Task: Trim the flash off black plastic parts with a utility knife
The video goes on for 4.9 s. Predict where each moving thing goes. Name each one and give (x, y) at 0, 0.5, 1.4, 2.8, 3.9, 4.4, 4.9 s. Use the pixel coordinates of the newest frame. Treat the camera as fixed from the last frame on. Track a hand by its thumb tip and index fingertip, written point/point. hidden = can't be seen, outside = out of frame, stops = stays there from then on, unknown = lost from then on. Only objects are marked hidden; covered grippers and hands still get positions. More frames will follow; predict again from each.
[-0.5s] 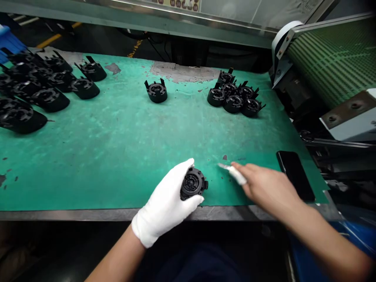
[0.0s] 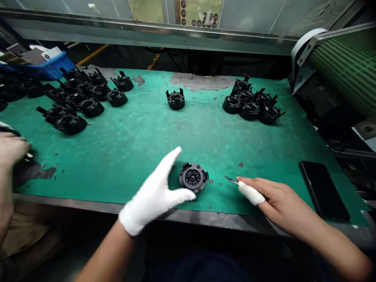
round black plastic part: (193, 178) (194, 181) (187, 184) (189, 193) stops
utility knife: (240, 184) (242, 153) (210, 181) (208, 198) stops
left hand: (194, 190)/(179, 148) (206, 193)/(192, 155) (191, 196)/(186, 158) (207, 203)/(184, 173) (207, 202)/(188, 170) (206, 199)/(188, 171) (208, 202)/(189, 172)
right hand: (252, 192)/(236, 182) (251, 158)/(242, 151) (221, 183)/(209, 181) (225, 210)/(208, 195) (227, 213)/(211, 194) (224, 215)/(211, 196) (223, 206)/(208, 197)

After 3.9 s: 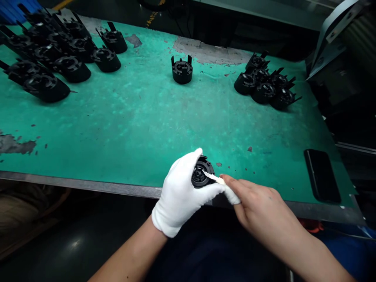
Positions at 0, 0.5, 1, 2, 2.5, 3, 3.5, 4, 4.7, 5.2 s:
utility knife: (219, 180) (220, 182) (221, 179) (224, 173) (211, 178) (211, 172) (214, 164) (213, 181) (215, 178) (227, 172)
left hand: (220, 184)/(200, 151) (218, 181)/(200, 152) (221, 183)/(201, 152) (212, 200)/(199, 149) (211, 186)/(191, 149) (213, 185)/(192, 150) (210, 185)/(191, 151) (212, 184)/(191, 151) (213, 187)/(192, 152) (213, 191)/(198, 172)
right hand: (240, 195)/(220, 176) (236, 196)/(221, 178) (235, 188)/(219, 179) (238, 183)/(222, 171) (228, 181)/(212, 174) (228, 182)/(211, 174) (231, 172)/(215, 162) (225, 191)/(217, 193) (230, 184)/(221, 188) (237, 180)/(228, 183)

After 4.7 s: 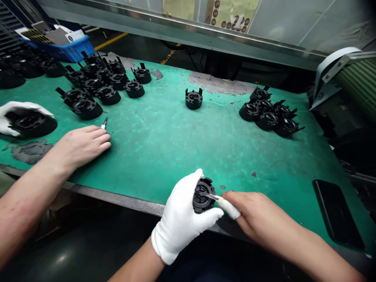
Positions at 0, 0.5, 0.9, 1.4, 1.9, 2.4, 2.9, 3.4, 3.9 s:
utility knife: (220, 201) (232, 195) (234, 196) (220, 190) (219, 192) (224, 197) (223, 200) (225, 196) (220, 206)
left hand: (218, 210)/(200, 172) (217, 214)/(204, 193) (216, 209)/(194, 173) (215, 207)/(195, 173) (214, 207)/(197, 175) (213, 205)/(197, 175) (212, 204)/(195, 176) (211, 216)/(186, 172) (214, 214)/(200, 174)
right hand: (235, 209)/(226, 212) (242, 205)/(233, 207) (246, 206)/(231, 202) (239, 195)/(220, 188) (238, 195)/(223, 194) (241, 210)/(222, 199) (230, 214)/(215, 199) (240, 210)/(224, 195) (239, 224)/(217, 205)

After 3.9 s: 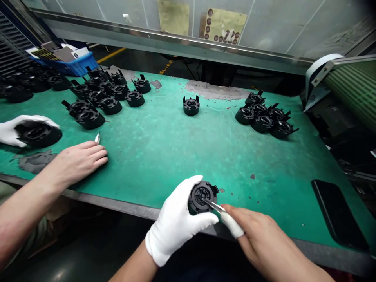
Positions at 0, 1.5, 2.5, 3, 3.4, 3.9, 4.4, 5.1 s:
round black plastic part: (203, 197) (208, 206) (209, 203) (210, 203) (211, 202) (213, 200) (211, 201) (205, 192)
utility knife: (220, 209) (227, 208) (223, 222) (226, 205) (227, 202) (232, 217) (239, 209) (223, 200)
left hand: (213, 217)/(199, 179) (219, 225)/(205, 183) (221, 220)/(205, 184) (220, 217)/(212, 186) (219, 214)/(209, 185) (226, 211)/(210, 190) (223, 217)/(213, 188) (210, 215)/(211, 178)
right hand: (238, 227)/(217, 209) (248, 223)/(228, 203) (243, 239)/(221, 220) (240, 214)/(227, 198) (241, 211)/(228, 196) (252, 227)/(235, 211) (253, 221)/(238, 207) (242, 207)/(224, 193)

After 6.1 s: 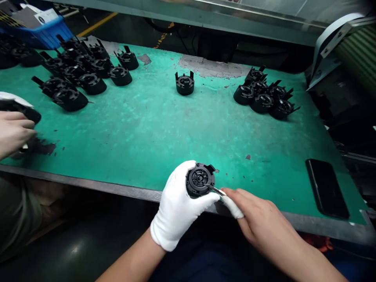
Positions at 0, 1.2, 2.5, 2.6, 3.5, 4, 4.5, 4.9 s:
round black plastic part: (200, 180) (202, 180) (208, 180) (209, 180) (213, 183) (213, 184) (210, 184) (208, 184)
utility knife: (221, 193) (216, 192) (227, 184) (229, 184) (227, 183) (227, 181) (233, 188) (227, 195)
left hand: (216, 191)/(198, 165) (217, 194)/(198, 162) (217, 190)/(205, 162) (219, 190)/(206, 163) (225, 186)/(212, 175) (225, 187)/(212, 175) (219, 193)/(208, 167) (215, 196)/(209, 165)
right hand: (240, 208)/(221, 191) (238, 206)/(213, 197) (245, 192)/(228, 181) (244, 191)/(229, 181) (240, 192)/(229, 181) (242, 191)/(230, 179) (245, 199)/(230, 188) (248, 209)/(224, 191)

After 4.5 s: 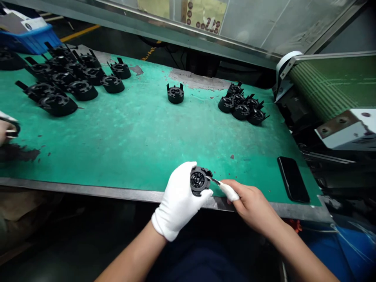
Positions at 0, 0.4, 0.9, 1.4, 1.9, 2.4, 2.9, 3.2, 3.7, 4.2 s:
round black plastic part: (199, 180) (198, 180) (199, 179) (200, 179) (192, 179) (192, 178) (190, 184) (176, 168) (179, 167) (180, 167)
utility knife: (219, 183) (215, 190) (212, 192) (211, 190) (199, 204) (194, 207) (237, 194) (212, 176) (198, 168) (200, 168)
left hand: (207, 187)/(197, 165) (204, 190)/(198, 163) (209, 194)/(205, 164) (210, 197)/(209, 167) (202, 187)/(186, 163) (205, 190)/(184, 163) (194, 191)/(185, 162) (173, 176)/(157, 143) (189, 174)/(172, 149) (188, 172)/(174, 150)
right hand: (229, 192)/(217, 183) (232, 199)/(212, 187) (234, 201)/(212, 193) (233, 196)/(221, 200) (203, 220)/(195, 216) (201, 205)/(186, 225) (241, 189)/(230, 205) (215, 181)/(206, 177) (210, 169)/(198, 166) (210, 169)/(198, 166)

